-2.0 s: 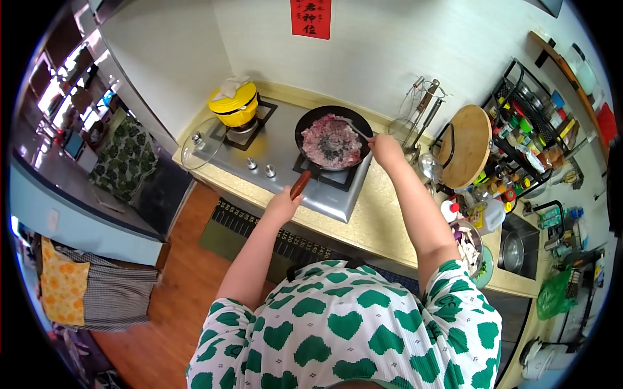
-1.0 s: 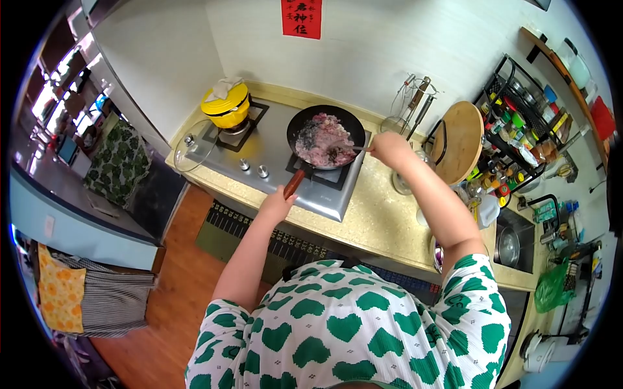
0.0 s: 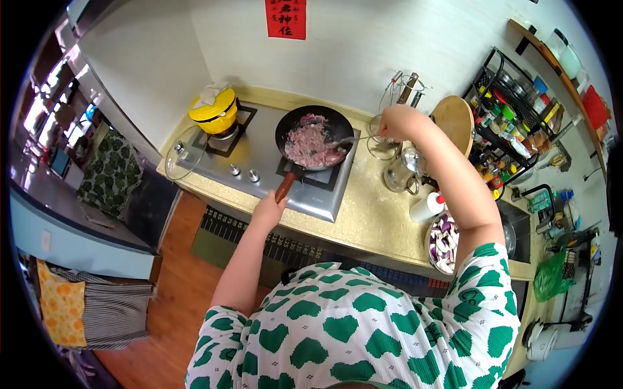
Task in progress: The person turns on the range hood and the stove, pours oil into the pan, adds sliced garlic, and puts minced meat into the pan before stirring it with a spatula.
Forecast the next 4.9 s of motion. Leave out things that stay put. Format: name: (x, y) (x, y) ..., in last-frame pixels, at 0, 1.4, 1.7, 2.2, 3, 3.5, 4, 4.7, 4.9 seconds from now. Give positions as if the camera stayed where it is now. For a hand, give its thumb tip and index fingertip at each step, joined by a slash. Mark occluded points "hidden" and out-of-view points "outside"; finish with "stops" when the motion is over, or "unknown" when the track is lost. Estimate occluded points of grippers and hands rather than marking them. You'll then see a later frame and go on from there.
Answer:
metal spatula: (359, 139) (341, 137) (329, 135) (350, 145) (341, 141) (338, 139) (341, 139) (351, 154) (332, 149)
left hand: (287, 200)/(276, 198) (285, 200)/(274, 198) (286, 198)/(275, 198) (284, 198)/(274, 198) (276, 199)/(274, 190) stops
right hand: (382, 137)/(386, 134) (356, 143)/(355, 144) (340, 142)/(340, 143) (371, 147)/(373, 148) (363, 144)/(360, 141) (359, 143)/(363, 146) (354, 145)/(356, 143) (374, 155)/(380, 154) (347, 154)/(350, 153)

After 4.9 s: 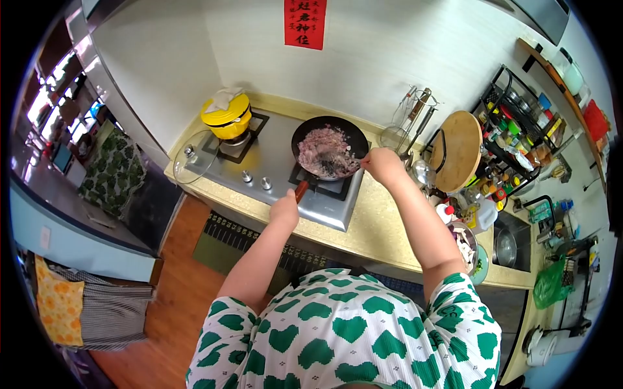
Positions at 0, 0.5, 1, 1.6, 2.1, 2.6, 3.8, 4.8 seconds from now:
metal spatula: (350, 160) (354, 162) (351, 148) (367, 162) (349, 145) (368, 150) (361, 163) (373, 158)
right hand: (365, 165)/(368, 165) (370, 169)/(368, 164) (364, 157)/(364, 155) (393, 164)/(392, 160) (356, 152)/(356, 150) (396, 155)/(392, 151) (380, 167)/(381, 163) (398, 159)/(397, 153)

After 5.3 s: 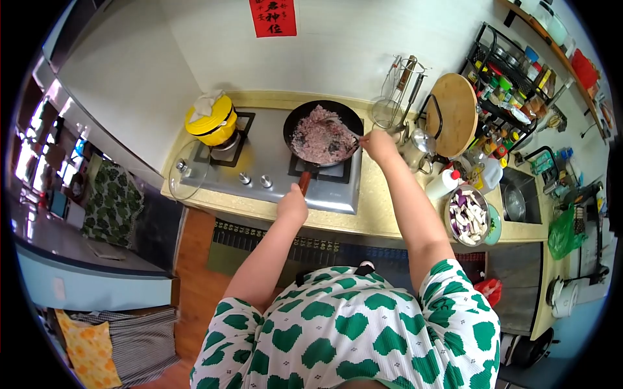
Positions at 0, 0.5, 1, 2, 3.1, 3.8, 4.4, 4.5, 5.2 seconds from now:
metal spatula: (352, 134) (348, 141) (358, 145) (330, 144) (362, 146) (345, 143) (358, 147) (356, 145) (344, 139)
right hand: (362, 145)/(364, 142) (358, 155)/(360, 151) (372, 156)/(372, 152) (346, 157)/(346, 152) (386, 158)/(385, 154) (352, 160)/(354, 155) (380, 168)/(382, 166) (379, 165)/(380, 161) (368, 151)/(368, 147)

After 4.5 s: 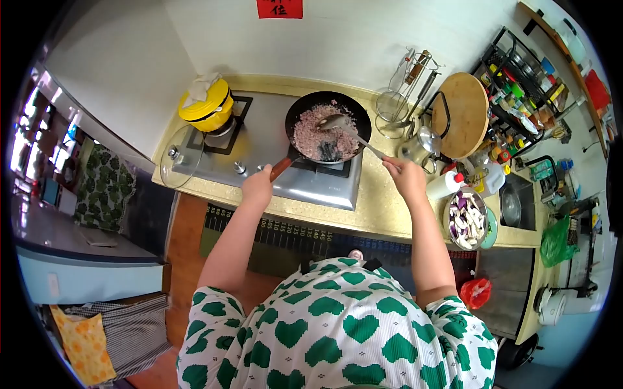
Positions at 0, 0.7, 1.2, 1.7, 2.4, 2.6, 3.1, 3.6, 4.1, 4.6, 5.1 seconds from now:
black frying pan with wooden handle: (328, 127) (329, 128) (329, 127) (331, 127) (341, 127) (341, 127) (336, 127) (323, 127) (322, 128) (331, 125) (333, 126)
metal spatula: (361, 140) (348, 133) (363, 126) (365, 148) stops
stainless steel oil pot: (420, 149) (420, 149) (420, 149) (420, 149) (419, 152) (418, 156) (420, 144) (379, 125) (356, 108) (404, 116) (415, 152)
left hand: (269, 182)/(268, 175) (266, 182)/(268, 174) (273, 185)/(272, 177) (279, 190)/(273, 168) (313, 184)/(310, 172) (320, 189)/(316, 179) (290, 182)/(283, 165) (285, 183)/(274, 172) (285, 183)/(275, 171) (293, 175)/(280, 158) (292, 177)/(278, 176)
right hand: (385, 164)/(386, 160) (373, 148)/(373, 143) (389, 149)/(389, 145) (424, 158)/(433, 154) (419, 167)/(417, 173) (428, 170)/(419, 170) (442, 144)/(448, 156) (383, 108)/(394, 110) (362, 85)/(374, 91) (434, 118)/(425, 126) (433, 160)/(426, 168)

